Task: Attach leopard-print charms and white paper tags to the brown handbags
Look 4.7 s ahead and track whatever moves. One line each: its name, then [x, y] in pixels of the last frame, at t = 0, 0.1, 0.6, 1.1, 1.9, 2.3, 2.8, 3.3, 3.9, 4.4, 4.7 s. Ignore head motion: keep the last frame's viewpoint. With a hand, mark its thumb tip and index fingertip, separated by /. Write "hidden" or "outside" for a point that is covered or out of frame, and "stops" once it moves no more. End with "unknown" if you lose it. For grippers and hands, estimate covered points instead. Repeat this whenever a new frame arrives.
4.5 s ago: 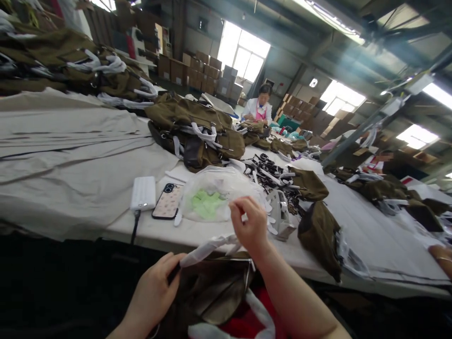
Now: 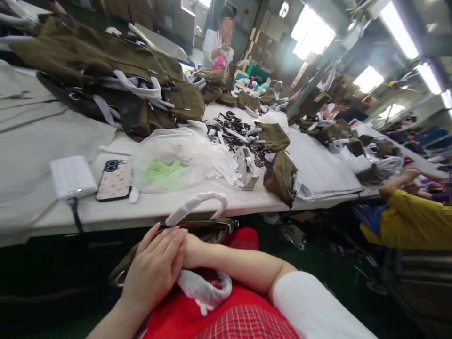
brown handbag with white-wrapped handles: [187, 247] [186, 242] [208, 251] [222, 232] [230, 213] [219, 232] [221, 235] [219, 236] [197, 247] [174, 249] [173, 250]
left hand: [178, 250]/[187, 236] [177, 245]/[183, 230] [187, 240]/[187, 235] [234, 200]/[228, 207] [227, 198]/[227, 203] [232, 199]/[229, 206] [228, 214]/[228, 220] [225, 219]/[223, 224] [193, 221]/[196, 226] [166, 218]/[173, 225] [166, 218]/[173, 226]

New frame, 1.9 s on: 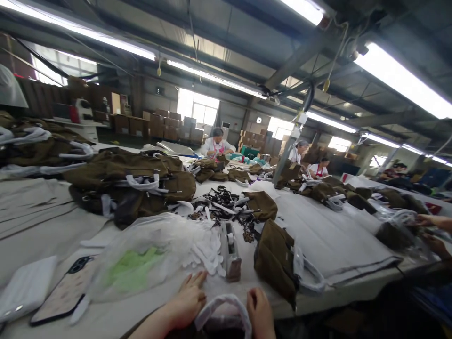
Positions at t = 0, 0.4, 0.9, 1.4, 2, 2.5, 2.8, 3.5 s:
brown handbag with white-wrapped handles: [205, 330] outside outside outside outside outside outside outside
left hand: [202, 300]/[203, 309] [205, 301]/[202, 315] [189, 337]/outside outside outside outside outside outside
right hand: [251, 292]/[248, 297] [277, 289]/[276, 293] [233, 319]/[233, 328] [213, 301]/[203, 298] outside outside outside outside

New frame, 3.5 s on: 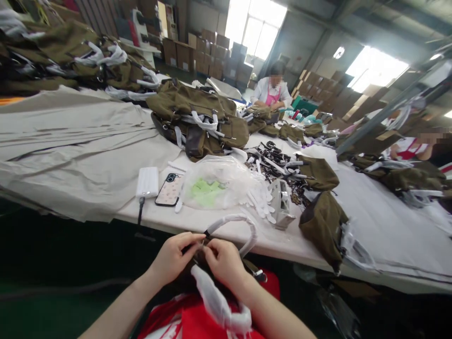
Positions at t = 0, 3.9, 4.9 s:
brown handbag with white-wrapped handles: [205, 278] [229, 282] [213, 279]
coiled dark shoulder strap: hidden [245, 141] [211, 230]
left hand: [199, 244]/[205, 239] [254, 152]/[250, 147] [211, 209]/[219, 206]
right hand: [206, 250]/[206, 259] [213, 289]/[207, 297] [203, 287]/[197, 296]

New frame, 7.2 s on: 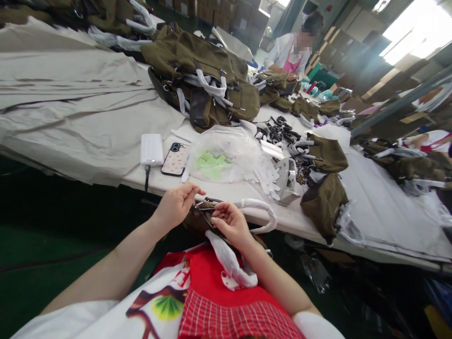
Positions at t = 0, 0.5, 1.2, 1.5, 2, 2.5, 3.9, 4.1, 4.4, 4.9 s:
brown handbag with white-wrapped handles: [210, 224] [218, 232] [219, 231] [220, 230] [220, 230] [222, 230] [226, 237] [225, 240] [221, 241] [229, 235]
coiled dark shoulder strap: [210, 201] [210, 201] [210, 201] [210, 201] [210, 201] [210, 201] [210, 201] [230, 218] [229, 216] [210, 244]
left hand: [201, 191]/[204, 195] [218, 207]/[213, 209] [217, 214]/[220, 219] [218, 212]/[219, 219] [221, 207]/[219, 215] [224, 208]/[223, 215] [219, 231]/[215, 238] [216, 237]/[214, 243] [215, 229]/[218, 223] [213, 212]/[214, 216]
right hand: [213, 217]/[215, 211] [221, 214]/[217, 212] [222, 215]/[216, 211] [224, 211]/[219, 212] [225, 211]/[222, 215] [228, 208]/[227, 211] [256, 195]/[252, 193] [243, 220]/[234, 210] [235, 218]/[234, 214] [225, 253]/[217, 250]

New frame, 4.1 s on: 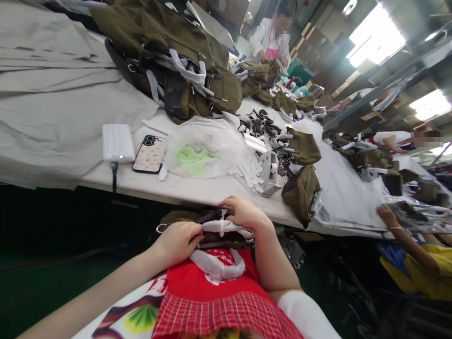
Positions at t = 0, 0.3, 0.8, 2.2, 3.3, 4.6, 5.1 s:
brown handbag with white-wrapped handles: [210, 237] [207, 239] [214, 231] [188, 227] [202, 215] hidden hidden
coiled dark shoulder strap: [215, 214] [215, 213] [200, 249] hidden hidden hidden hidden
left hand: [200, 236]/[199, 242] [200, 228]/[203, 221] [197, 210]/[198, 214] [163, 198]/[162, 192] [196, 200]/[187, 175] unknown
right hand: [228, 215]/[218, 206] [220, 214]/[219, 211] [211, 253]/[203, 251] [232, 220]/[233, 218] [231, 196]/[232, 198] [280, 166]/[282, 166] unknown

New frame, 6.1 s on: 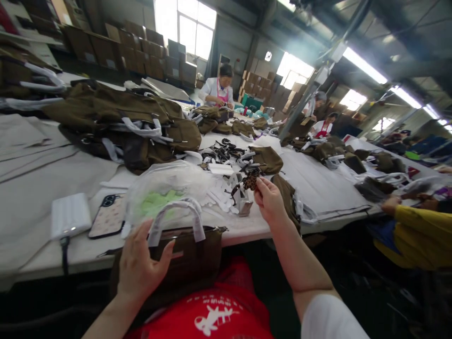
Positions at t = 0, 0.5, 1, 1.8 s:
leopard-print charm: [251, 179] [190, 259] [193, 262] [195, 248]
left hand: [169, 240]/[151, 220] [180, 241]/[189, 237] [174, 238]/[178, 241] [196, 252]/[194, 245]
right hand: [256, 179]/[255, 184] [198, 249]/[195, 254] [198, 252]/[194, 258] [208, 251]/[204, 250]

